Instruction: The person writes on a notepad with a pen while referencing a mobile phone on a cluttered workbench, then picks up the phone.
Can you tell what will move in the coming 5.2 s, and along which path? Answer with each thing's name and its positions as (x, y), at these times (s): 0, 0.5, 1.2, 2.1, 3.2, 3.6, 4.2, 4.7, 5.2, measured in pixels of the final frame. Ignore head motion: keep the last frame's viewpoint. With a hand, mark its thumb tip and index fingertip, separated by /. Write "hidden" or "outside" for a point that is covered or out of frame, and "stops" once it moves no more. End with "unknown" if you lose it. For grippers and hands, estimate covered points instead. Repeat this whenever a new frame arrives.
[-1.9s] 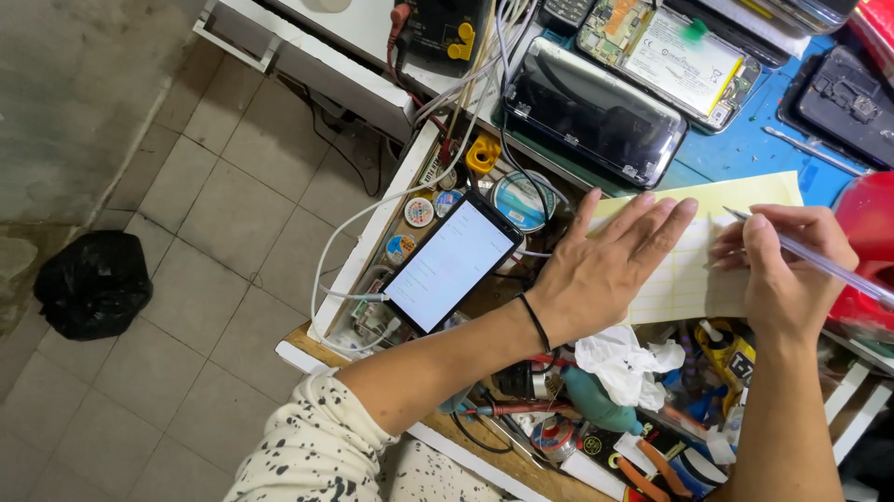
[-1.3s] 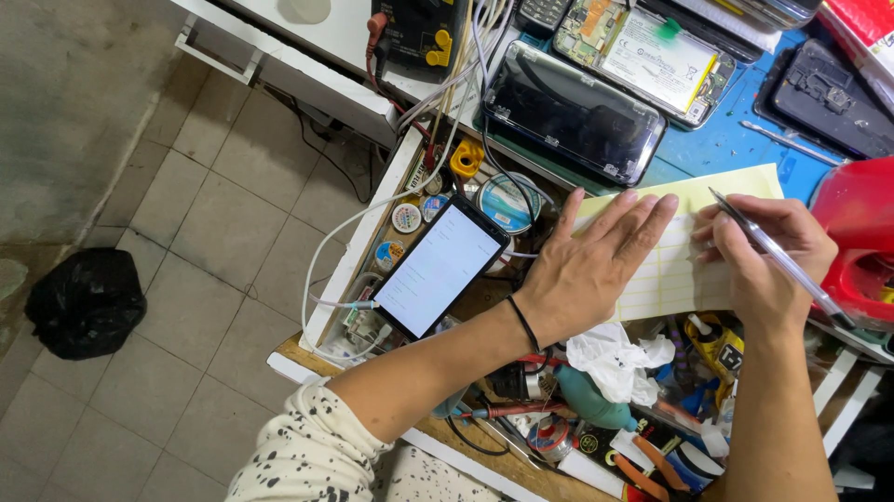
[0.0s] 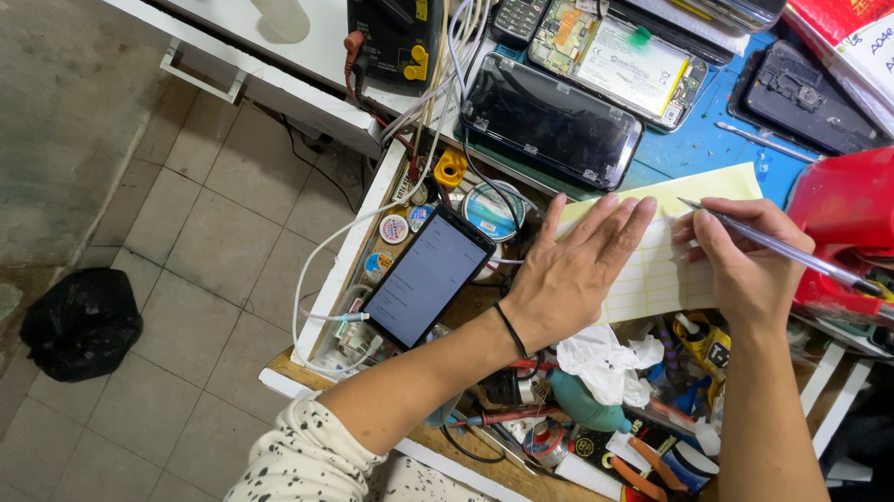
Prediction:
ballpoint pen: (779, 247) (780, 246) (778, 258) (748, 265) (752, 269) stops
left hand: (596, 264)/(649, 206) (597, 265)/(648, 207) (592, 270)/(651, 211) (584, 276)/(648, 213) stops
right hand: (697, 212)/(702, 206) (697, 212)/(701, 207) (693, 223)/(701, 216) (670, 232)/(673, 234) (677, 231)/(681, 237) stops

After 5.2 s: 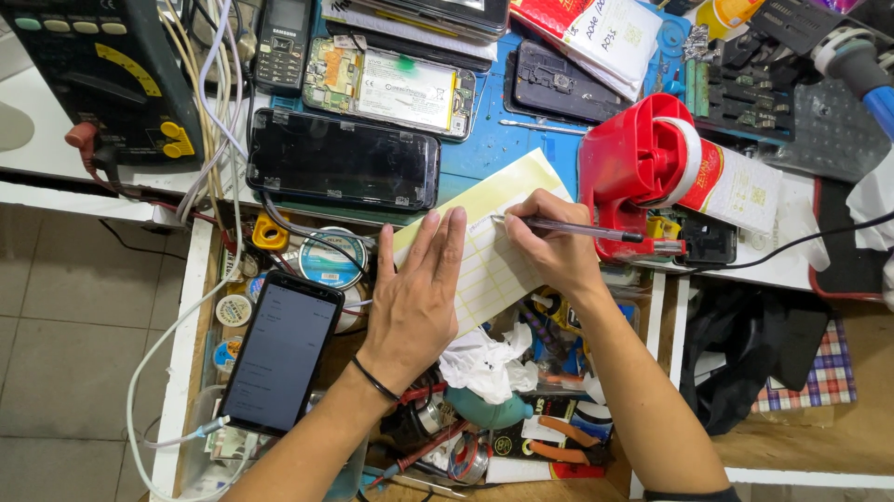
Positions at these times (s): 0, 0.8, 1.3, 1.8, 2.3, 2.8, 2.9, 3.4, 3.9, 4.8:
ballpoint pen: (567, 227) (574, 228) (568, 226) (580, 239) (561, 248) stops
left hand: (436, 286)/(461, 213) (435, 286)/(459, 214) (435, 285)/(459, 214) (438, 283)/(462, 210) (463, 205)/(477, 199) (470, 195)/(478, 207) (470, 193)/(478, 204) (472, 198)/(467, 215) (470, 201)/(465, 217) (479, 199)/(471, 202)
right hand: (504, 215)/(508, 222) (508, 215)/(510, 221) (504, 214)/(507, 221) (530, 203)/(523, 205) (526, 200)/(509, 195) stops

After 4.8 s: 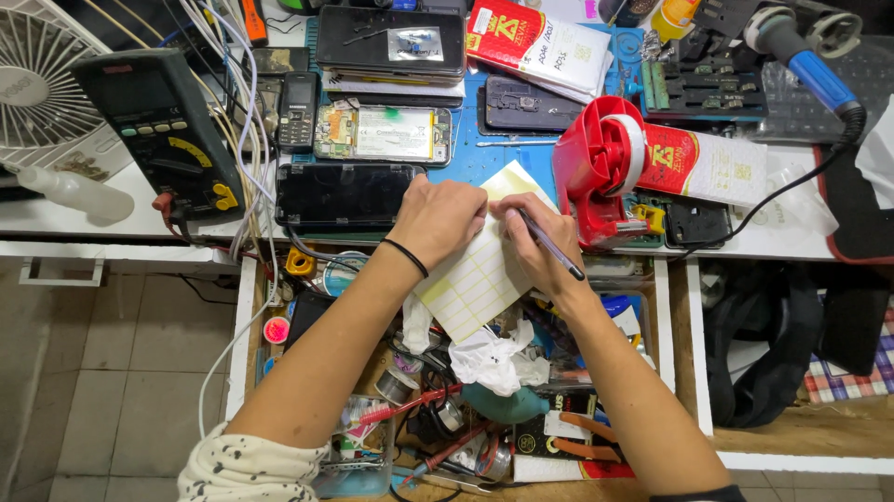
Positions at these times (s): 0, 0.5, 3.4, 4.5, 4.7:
ballpoint pen: (550, 244) (548, 245) outside hidden hidden
yellow sheet of labels: (481, 252) (480, 250) (268, 462) stops
right hand: (511, 207)/(495, 209) (509, 207)/(491, 207) outside outside unknown

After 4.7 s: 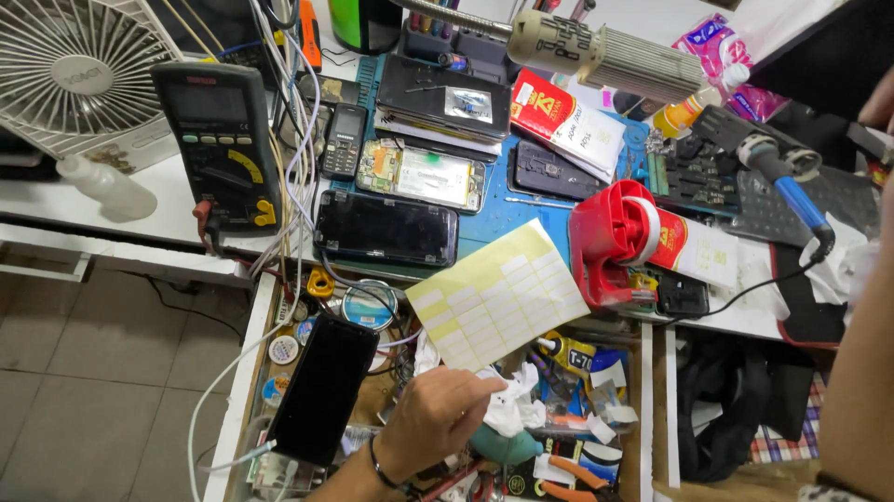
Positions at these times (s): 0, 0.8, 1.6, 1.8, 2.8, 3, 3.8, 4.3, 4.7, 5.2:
ballpoint pen: hidden (654, 364) (711, 369) outside hidden hidden hidden hidden hidden hidden
yellow sheet of labels: (496, 297) (540, 276) (787, 342) outside hidden hidden hidden hidden hidden hidden
black smartphone with white cable: (323, 389) (323, 389) (323, 389) (323, 389) (323, 389) (323, 389) (370, 328) (360, 312) (386, 286) (370, 324)
left hand: (487, 393)/(504, 385) (518, 238)/(517, 207) (567, 285)/(573, 273) (497, 316)/(512, 304) (486, 342)/(502, 335) (485, 341)/(503, 334) (388, 308)/(351, 244) (371, 351)/(327, 279) (410, 332)/(342, 240) (405, 359)/(336, 288)

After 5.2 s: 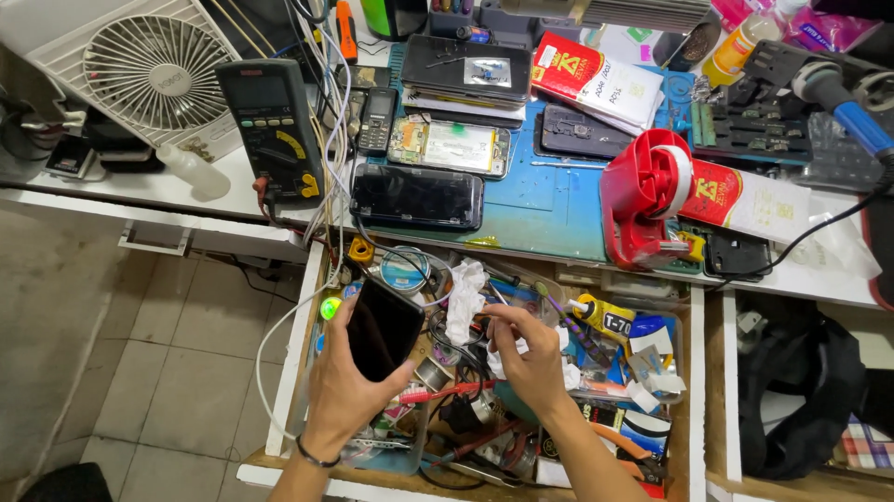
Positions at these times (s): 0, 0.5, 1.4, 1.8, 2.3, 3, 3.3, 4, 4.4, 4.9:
black smartphone with white cable: (381, 332) (468, 260) (484, 278) (462, 290) (451, 299) (453, 300) (456, 299) (511, 265) (498, 271) (506, 268)
left hand: (415, 365)/(352, 298) (493, 284)/(444, 218) (438, 278)/(453, 240) (427, 265)/(425, 214) (389, 250)/(476, 248) (393, 249)/(476, 245) (389, 248)/(460, 221) (472, 298)/(485, 239) (444, 266)/(475, 242) (460, 278)/(468, 230)
right hand: (497, 323)/(485, 312) (480, 330)/(473, 284) (521, 303)/(509, 274) (506, 312)/(490, 284) (492, 313)/(472, 295) (495, 313)/(475, 293) (500, 314)/(480, 294) (546, 294)/(533, 268) stops

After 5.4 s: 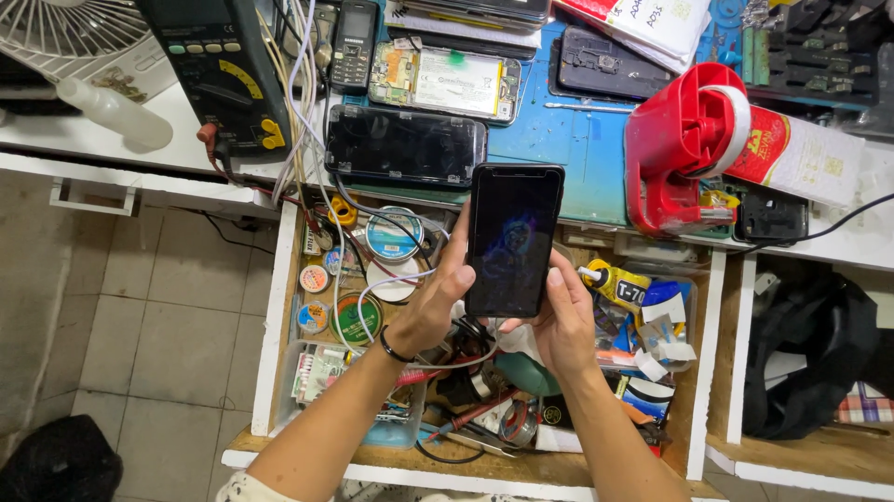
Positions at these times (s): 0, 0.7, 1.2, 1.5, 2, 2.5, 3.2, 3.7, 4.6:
right hand: (555, 274)/(538, 239) (571, 273)/(536, 237) (573, 275)/(537, 239) (575, 275)/(537, 237) (577, 276)/(537, 240) (579, 278)/(537, 241) (584, 279)/(534, 243) (590, 281)/(533, 245) (614, 284)/(527, 246)

